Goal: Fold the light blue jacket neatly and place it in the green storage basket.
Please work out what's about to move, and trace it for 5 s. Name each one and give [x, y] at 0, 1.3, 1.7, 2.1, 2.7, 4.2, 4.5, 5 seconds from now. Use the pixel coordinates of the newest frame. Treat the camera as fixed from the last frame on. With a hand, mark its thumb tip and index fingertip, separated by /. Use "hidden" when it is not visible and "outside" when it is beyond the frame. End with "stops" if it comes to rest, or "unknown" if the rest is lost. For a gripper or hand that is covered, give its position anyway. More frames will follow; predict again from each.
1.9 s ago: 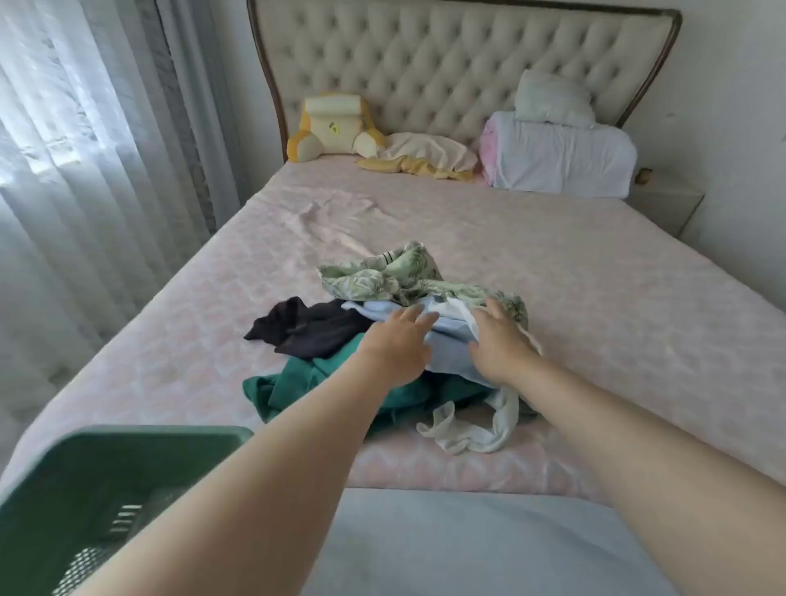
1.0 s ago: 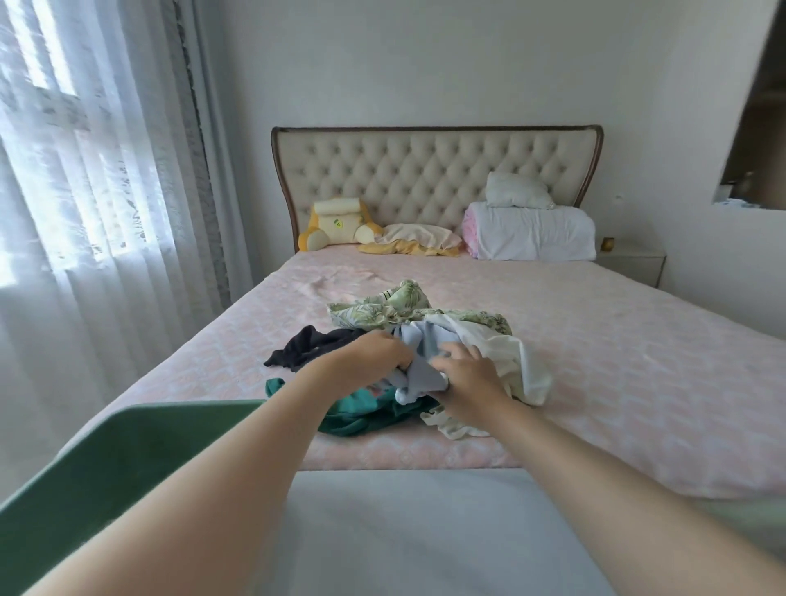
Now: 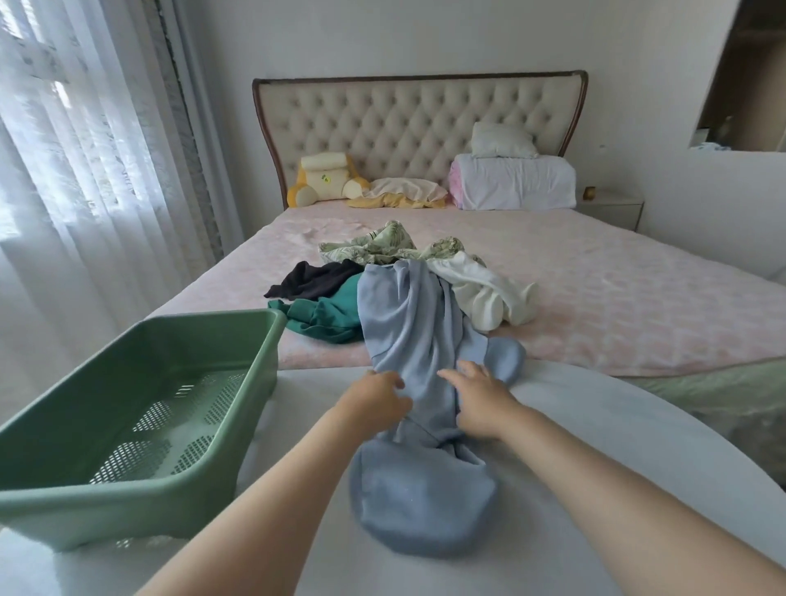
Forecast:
light blue hooded jacket: [424, 393] [423, 463] [406, 480] [431, 467] [431, 467] [410, 471] [412, 463] [406, 415]
white garment: [485, 292] [485, 292] [485, 292] [484, 316] [476, 292] [481, 306] stops
left hand: [405, 402]/[401, 387] [428, 432]/[427, 381] [393, 442]/[385, 434] [442, 339]/[454, 309] [459, 310]/[461, 282] [304, 474]/[315, 463] [375, 473]/[379, 454] [348, 419]/[357, 419]
right hand: [466, 412]/[441, 375] [448, 417]/[453, 425] [448, 390]/[441, 388] [487, 351]/[480, 301] [478, 310]/[476, 282] [410, 523]/[402, 457] [466, 505]/[433, 441] [428, 524]/[393, 458]

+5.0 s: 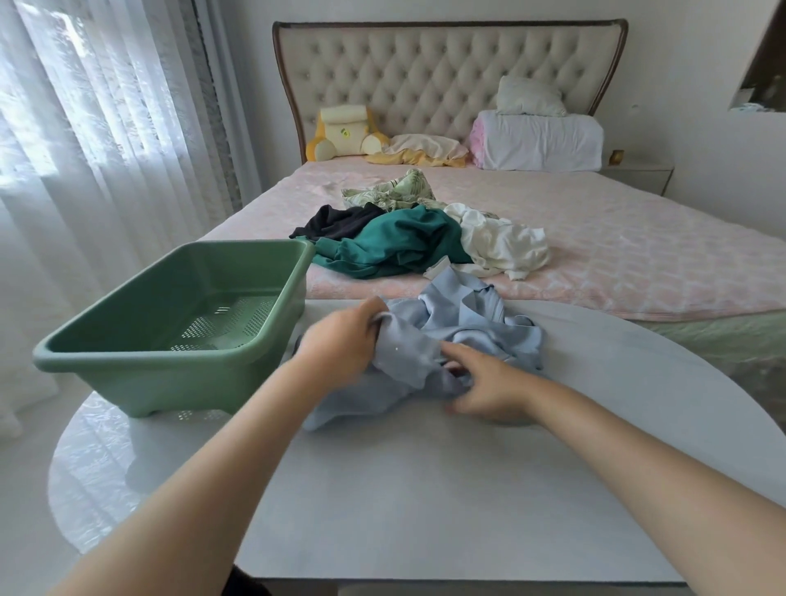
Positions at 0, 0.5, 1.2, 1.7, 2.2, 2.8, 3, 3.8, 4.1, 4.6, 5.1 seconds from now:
light blue hooded jacket: [420, 350] [418, 353] [435, 341] [432, 418] [432, 438] [439, 364] [435, 369] [454, 355] [447, 358] [430, 355] [433, 346]
left hand: [377, 319]/[384, 321] [373, 302]/[376, 318] [407, 356]/[418, 326] [368, 389]/[367, 411] [376, 371]/[378, 364] [390, 299]/[391, 242] [404, 319]/[415, 300] [464, 359]/[460, 334] [438, 364]/[448, 357] [401, 316]/[415, 307] [404, 385]/[420, 349]
right hand: [443, 407]/[415, 354] [448, 294]/[439, 316] [453, 371]/[438, 335] [421, 396]/[443, 414] [425, 359]/[441, 366] [425, 309]/[438, 258] [438, 334]/[425, 308] [527, 306]/[538, 274] [465, 358]/[450, 325] [467, 327]/[443, 312] [483, 361]/[445, 325]

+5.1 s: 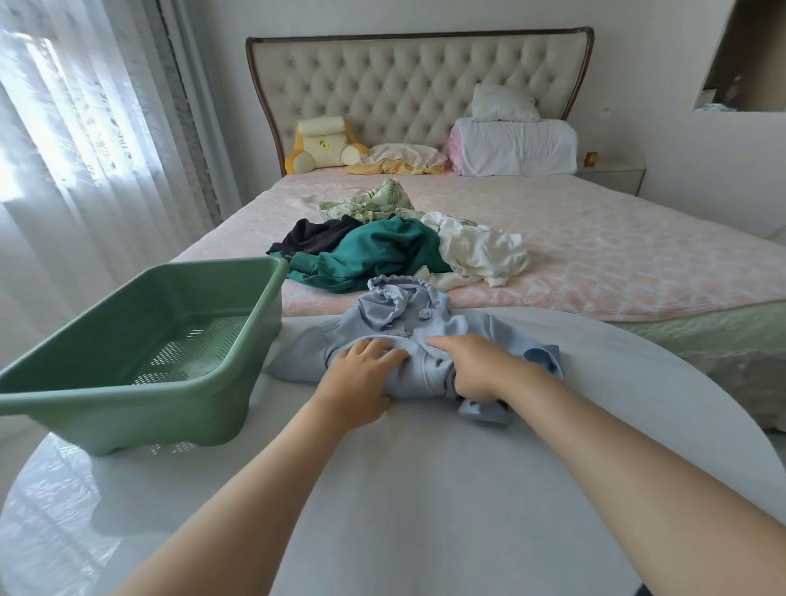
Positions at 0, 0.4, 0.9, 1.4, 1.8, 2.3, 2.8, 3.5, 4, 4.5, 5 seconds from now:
light blue hooded jacket: [418, 356] [417, 383] [416, 392] [420, 366] [410, 389] [405, 459] [421, 450] [434, 403] [445, 403] [441, 396] [464, 405]
left hand: [383, 404]/[398, 364] [342, 350]/[353, 359] [412, 406]/[410, 392] [373, 354]/[382, 355] [362, 328]/[365, 347] [410, 422]/[410, 383] [407, 408]/[405, 369] [424, 334]/[402, 308] [483, 328]/[472, 317] [554, 406]/[541, 358] [485, 353]/[464, 333]
right hand: [461, 374]/[423, 339] [466, 360]/[438, 335] [447, 429]/[417, 390] [461, 354]/[465, 362] [443, 367]/[432, 377] [460, 430]/[429, 403] [431, 392]/[440, 360] [443, 332]/[447, 308] [531, 332]/[548, 325] [585, 315]/[568, 300] [494, 347]/[497, 325]

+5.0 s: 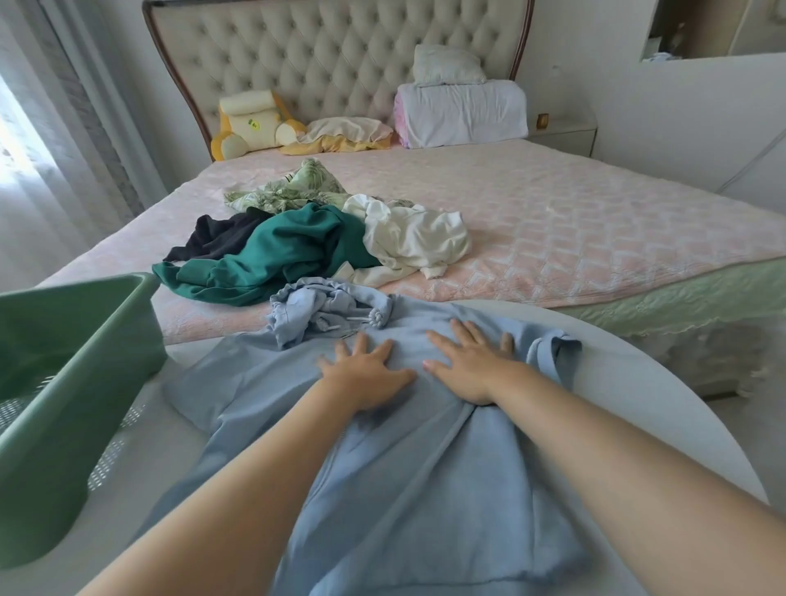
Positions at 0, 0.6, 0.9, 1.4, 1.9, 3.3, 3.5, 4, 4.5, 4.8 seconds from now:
light blue hooded jacket: [393, 436] [378, 437] [374, 435] [373, 435] [366, 437] [331, 437] [340, 420] [337, 416] [329, 427] [321, 442]
left hand: [412, 370]/[391, 344] [236, 357]/[218, 356] [219, 308]/[212, 317] [280, 360]/[279, 348] [271, 370]/[266, 339] [219, 422]/[202, 450] [185, 431]/[211, 387] [250, 542]/[283, 511] [221, 490]/[214, 485] [170, 526]/[214, 484]
right hand: [425, 361]/[431, 330] [327, 343]/[303, 339] [284, 375]/[288, 328] [306, 347]/[311, 333] [300, 369]/[302, 335] [394, 362]/[396, 377] [403, 360]/[406, 362] [371, 501]/[372, 481] [414, 430]/[409, 445] [431, 444]/[420, 454]

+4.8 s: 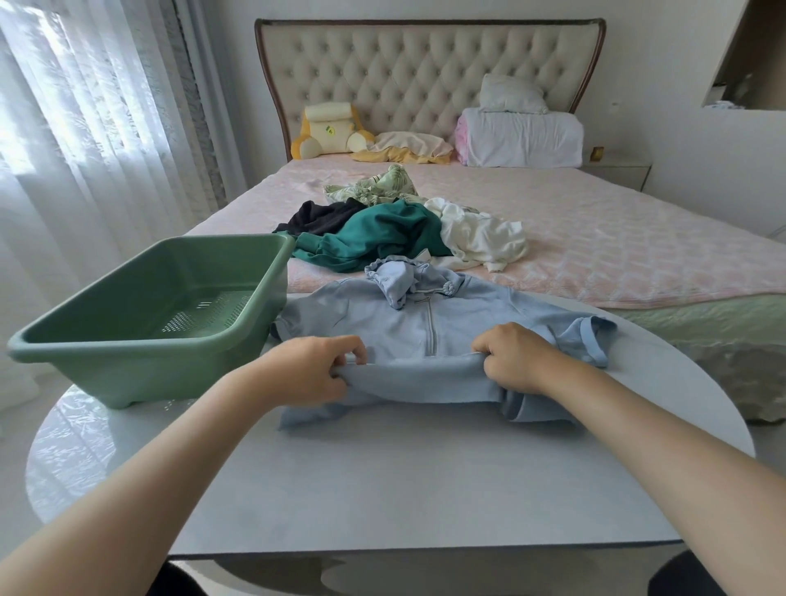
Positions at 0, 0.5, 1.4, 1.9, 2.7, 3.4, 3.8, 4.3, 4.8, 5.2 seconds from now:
light blue hooded jacket: [430, 350] [427, 362] [416, 392] [407, 395] [436, 405] [456, 421] [444, 421] [425, 420] [424, 409] [424, 382]
left hand: [339, 379]/[364, 361] [340, 406]/[339, 398] [334, 409]/[342, 391] [279, 391]/[301, 394] [493, 523]/[493, 456] [505, 408]/[502, 395] [431, 359]/[436, 345] [387, 429]/[356, 362] [372, 299]/[370, 295] [370, 286]/[365, 279]
right hand: [506, 362]/[502, 362] [433, 413]/[426, 391] [413, 384]/[401, 383] [440, 383]/[417, 388] [523, 493]/[536, 461] [535, 404]/[520, 401] [482, 370]/[492, 368] [395, 433]/[380, 367] [428, 301]/[420, 299] [427, 267]/[423, 267]

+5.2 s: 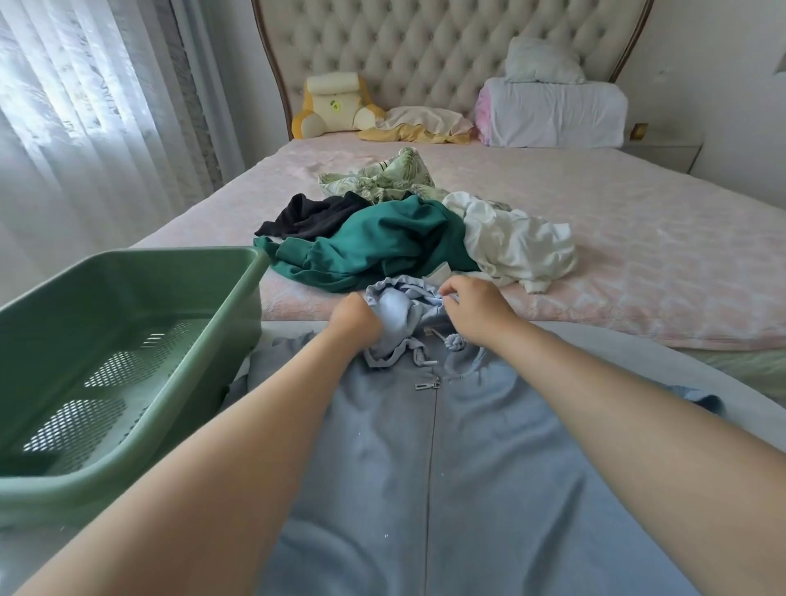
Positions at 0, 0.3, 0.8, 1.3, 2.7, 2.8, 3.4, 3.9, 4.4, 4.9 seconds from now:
light blue hooded jacket: [442, 461] [439, 450] [445, 522] [450, 580] [445, 582] [447, 579] [442, 568] [453, 585] [462, 580] [449, 514]
left hand: [370, 320]/[364, 307] [370, 301]/[385, 302] [361, 398]/[389, 394] [399, 432]/[409, 418] [362, 450]/[397, 444] [366, 448]/[372, 453] [320, 351]/[347, 353] [446, 448]/[459, 447] [480, 490]/[480, 485] [414, 402]/[381, 346]
right hand: [449, 295]/[442, 293] [444, 326]/[444, 289] [474, 348]/[511, 367] [486, 450]/[477, 469] [480, 406]/[470, 418] [501, 391]/[486, 397] [458, 414]/[483, 415] [533, 418]/[497, 435] [570, 459]/[536, 464] [454, 402]/[459, 354]

